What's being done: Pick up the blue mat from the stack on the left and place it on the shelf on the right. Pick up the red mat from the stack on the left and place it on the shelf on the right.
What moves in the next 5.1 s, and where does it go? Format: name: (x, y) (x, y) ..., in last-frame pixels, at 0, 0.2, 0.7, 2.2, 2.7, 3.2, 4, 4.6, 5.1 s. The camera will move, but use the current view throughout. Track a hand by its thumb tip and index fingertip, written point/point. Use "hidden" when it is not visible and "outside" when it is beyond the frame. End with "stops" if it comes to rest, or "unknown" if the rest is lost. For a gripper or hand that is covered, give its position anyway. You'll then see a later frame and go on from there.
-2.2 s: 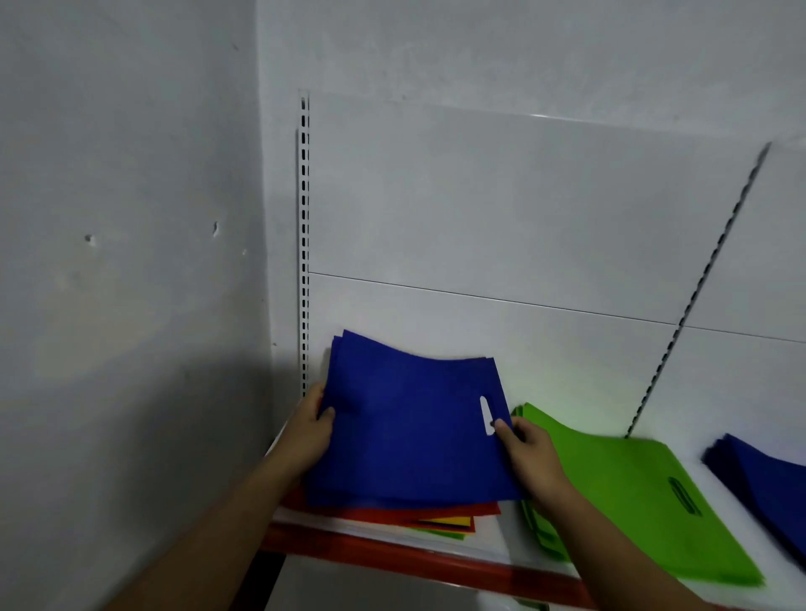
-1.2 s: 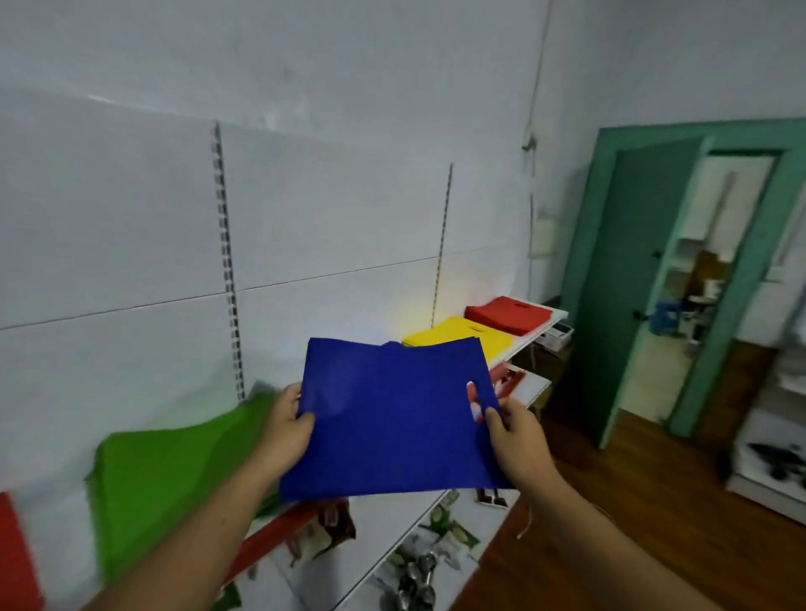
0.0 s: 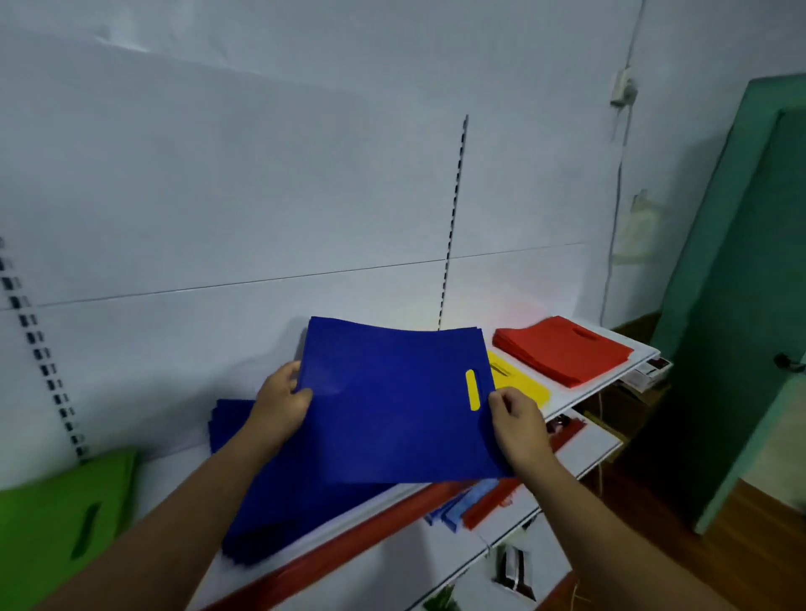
blue fabric mats with handle slot: (390, 403) (331, 408) (294, 458) (278, 441) stops
left hand: (307, 393)/(322, 371) (247, 415)/(263, 384) (213, 481)/(232, 444) (220, 377)/(200, 373) outside unknown
right hand: (496, 397)/(489, 413) (429, 383)/(424, 400) (373, 409)/(370, 412) (360, 336)/(356, 339) (117, 434)/(116, 421) unknown

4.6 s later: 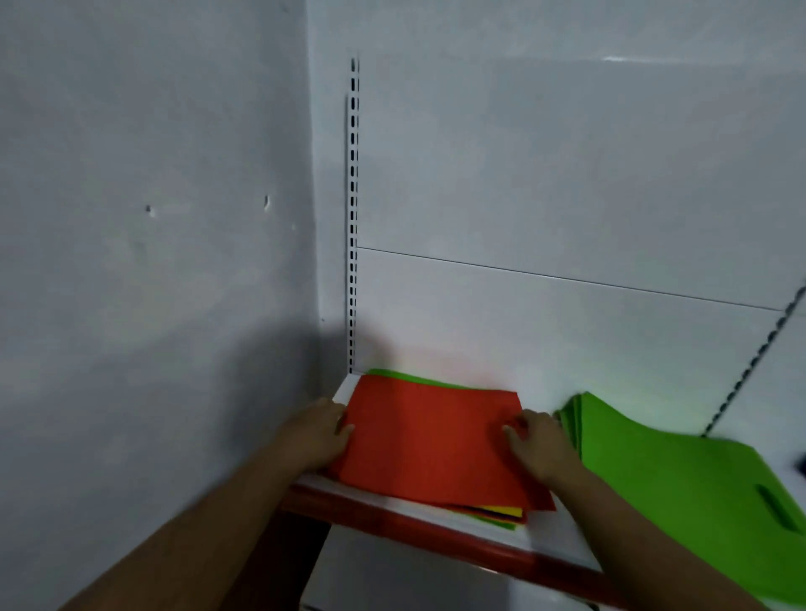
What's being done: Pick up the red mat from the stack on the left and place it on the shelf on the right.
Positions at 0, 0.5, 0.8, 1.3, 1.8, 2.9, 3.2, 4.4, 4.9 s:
red fabric mats with handle slot: (435, 443) (437, 448) (452, 452) (459, 447) (497, 421) hidden hidden hidden outside
left hand: (353, 424)/(346, 417) (368, 433)/(361, 428) (383, 416)/(383, 416) (379, 429)/(388, 414) (404, 399)/(414, 383) unknown
right hand: (502, 429)/(509, 427) (531, 458)/(531, 482) (538, 459)/(537, 460) (553, 448)/(548, 445) (606, 443)/(601, 431) unknown

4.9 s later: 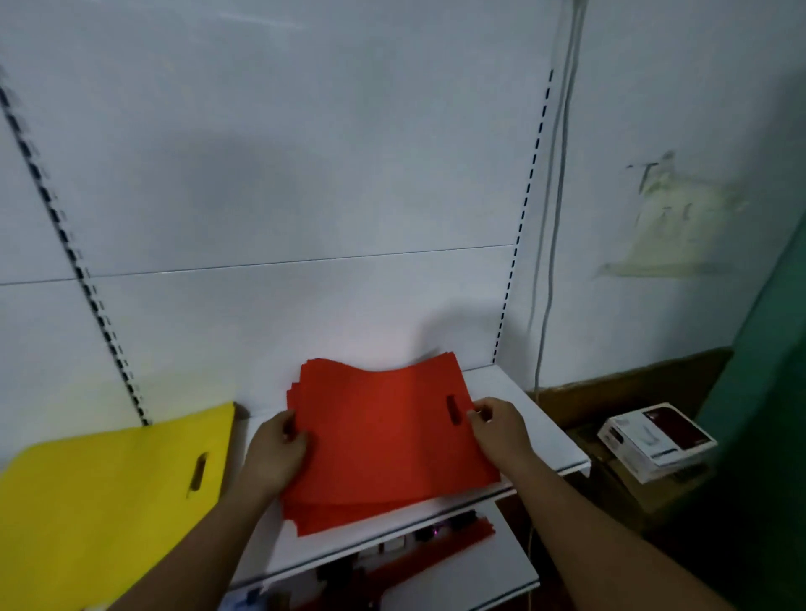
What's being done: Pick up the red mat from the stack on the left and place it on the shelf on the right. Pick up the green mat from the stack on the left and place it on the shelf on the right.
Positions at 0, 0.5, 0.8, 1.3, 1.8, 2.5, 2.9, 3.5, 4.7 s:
red fabric mats with handle slot: (384, 431) (390, 435) (393, 438) (398, 436) (406, 446) hidden hidden hidden hidden
left hand: (309, 434)/(313, 426) (307, 439)/(296, 429) (314, 433)/(310, 425) (321, 443)/(317, 433) (257, 399)/(236, 372) unknown
right hand: (471, 411)/(468, 408) (469, 403)/(461, 407) (467, 411)/(450, 421) (470, 409)/(451, 415) (400, 364)/(400, 356) unknown

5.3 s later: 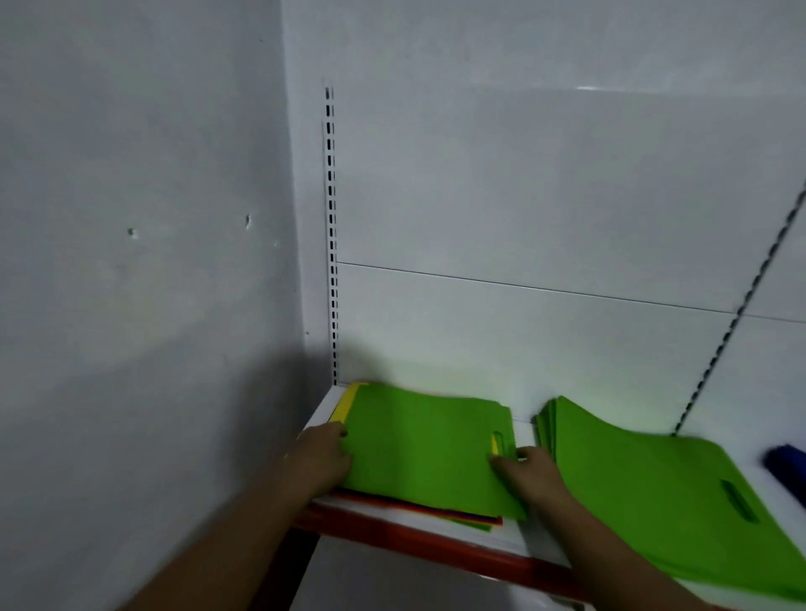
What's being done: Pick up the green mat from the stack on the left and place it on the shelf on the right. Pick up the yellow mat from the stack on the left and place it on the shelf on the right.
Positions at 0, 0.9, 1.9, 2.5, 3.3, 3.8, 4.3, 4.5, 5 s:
green fabric mats with handle slot: (426, 451) (433, 455) (658, 472) (648, 494) (665, 501) stops
yellow fabric mats with handle slot: (344, 403) (344, 403) (344, 403) (344, 403) (344, 403) (344, 403) (426, 452) (432, 453) (441, 450)
left hand: (350, 454)/(343, 431) (365, 432)/(364, 429) (576, 452)/(589, 447) (559, 481)/(561, 454) (573, 411)/(567, 412) (362, 417)/(356, 402) (348, 449)/(338, 450) (359, 446)/(356, 432) (364, 444)/(369, 431)
right hand: (492, 461)/(500, 468) (519, 456)/(509, 463) (779, 501)/(772, 492) (763, 522)/(761, 505) (735, 450)/(727, 444) (511, 438)/(512, 426) (491, 460)/(507, 479) (501, 468)/(508, 469) (507, 470)/(513, 459)

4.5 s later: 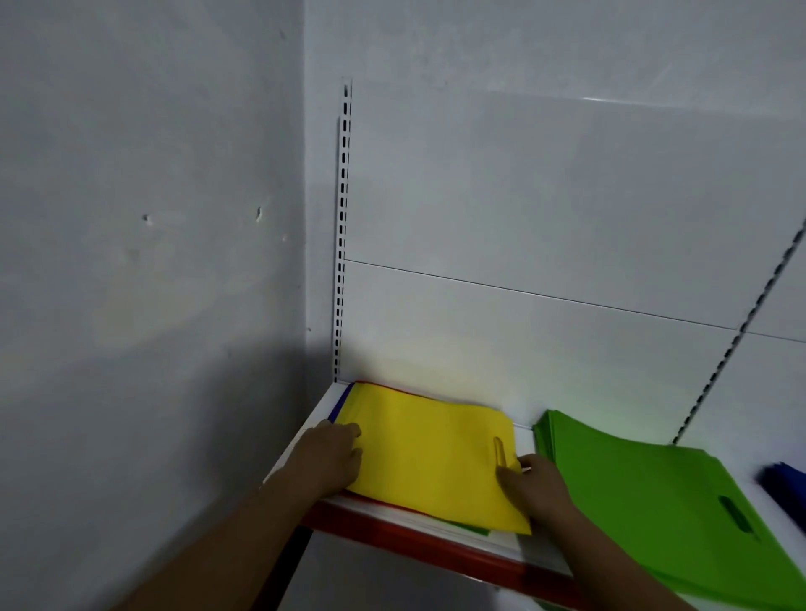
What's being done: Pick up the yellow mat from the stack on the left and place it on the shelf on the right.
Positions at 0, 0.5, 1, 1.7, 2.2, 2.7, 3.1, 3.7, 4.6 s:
yellow fabric mats with handle slot: (428, 456) (438, 454) (435, 458) (437, 429) (613, 456) outside hidden hidden outside
left hand: (360, 445)/(357, 431) (366, 444)/(371, 430) (366, 433)/(348, 413) (354, 415)/(363, 392) (521, 420)/(528, 407) outside outside outside outside
right hand: (501, 473)/(507, 475) (506, 475)/(513, 464) (507, 464)/(511, 454) (522, 435)/(516, 443) (762, 500)/(752, 511) unknown

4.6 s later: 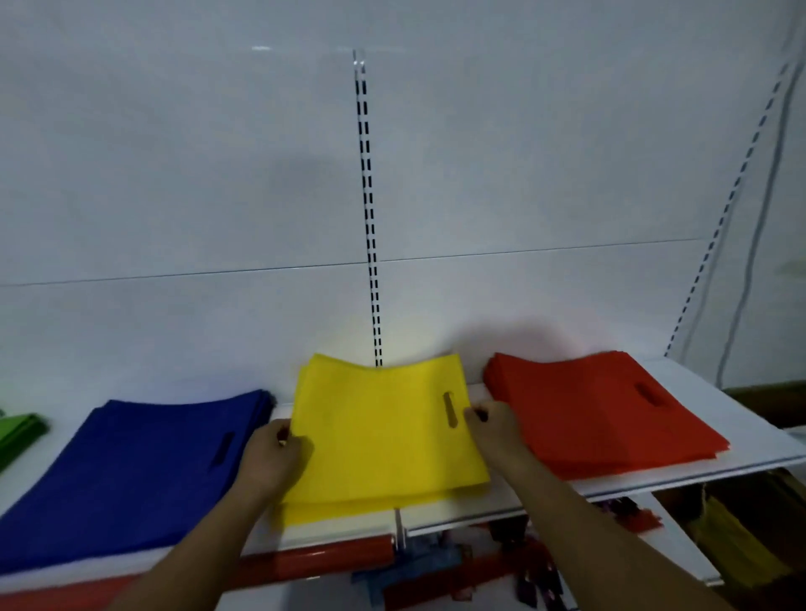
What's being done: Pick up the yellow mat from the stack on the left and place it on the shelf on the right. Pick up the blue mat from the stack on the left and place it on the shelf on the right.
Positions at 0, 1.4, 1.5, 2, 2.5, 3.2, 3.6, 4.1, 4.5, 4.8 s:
left hand: (291, 446)/(294, 457) (308, 427)/(288, 414) (297, 409)/(291, 395) outside unknown
right hand: (468, 414)/(470, 435) (458, 401)/(466, 395) (442, 389)/(447, 387) outside outside outside outside outside outside outside

